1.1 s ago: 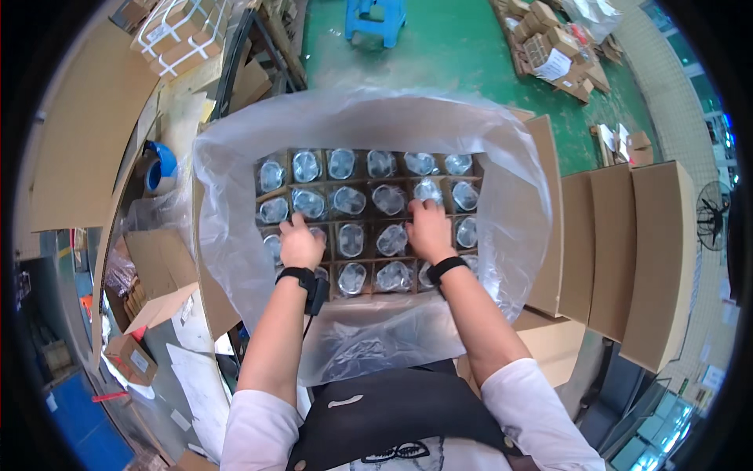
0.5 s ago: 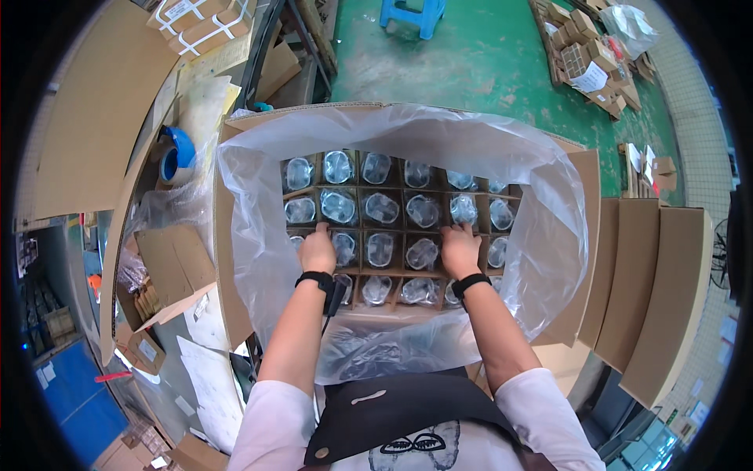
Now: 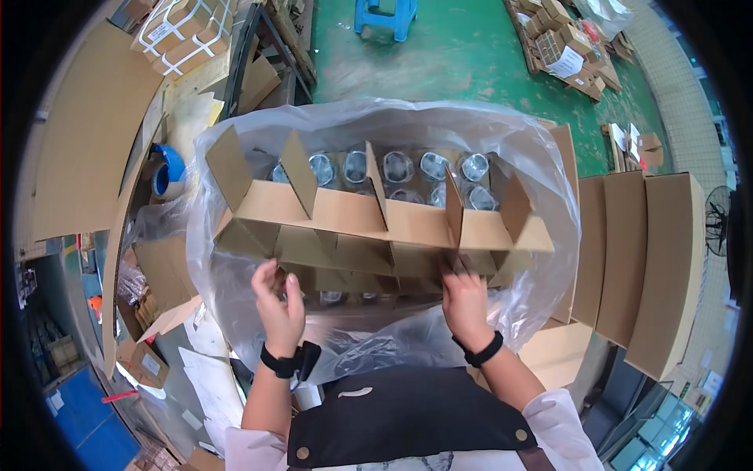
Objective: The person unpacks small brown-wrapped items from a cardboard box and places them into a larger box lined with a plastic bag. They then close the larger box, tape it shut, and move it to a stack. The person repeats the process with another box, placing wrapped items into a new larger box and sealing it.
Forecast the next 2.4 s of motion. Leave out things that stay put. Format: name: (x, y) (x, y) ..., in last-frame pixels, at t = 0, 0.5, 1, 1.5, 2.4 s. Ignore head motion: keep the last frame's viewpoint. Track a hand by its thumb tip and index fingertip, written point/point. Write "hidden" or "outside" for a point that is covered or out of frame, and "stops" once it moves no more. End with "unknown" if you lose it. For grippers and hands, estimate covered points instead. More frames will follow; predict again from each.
cardboard grid divider: (376, 230) (365, 248) (355, 270) (386, 270) (100, 438)
left hand: (288, 276)/(275, 255) (304, 285)/(294, 239) (291, 284)/(306, 264) (327, 280)/(375, 249) (142, 469)/(120, 433)
right hand: (449, 283)/(443, 263) (423, 324)/(432, 294) (417, 348)/(419, 319) (507, 402)/(556, 374) (170, 467)/(135, 432)

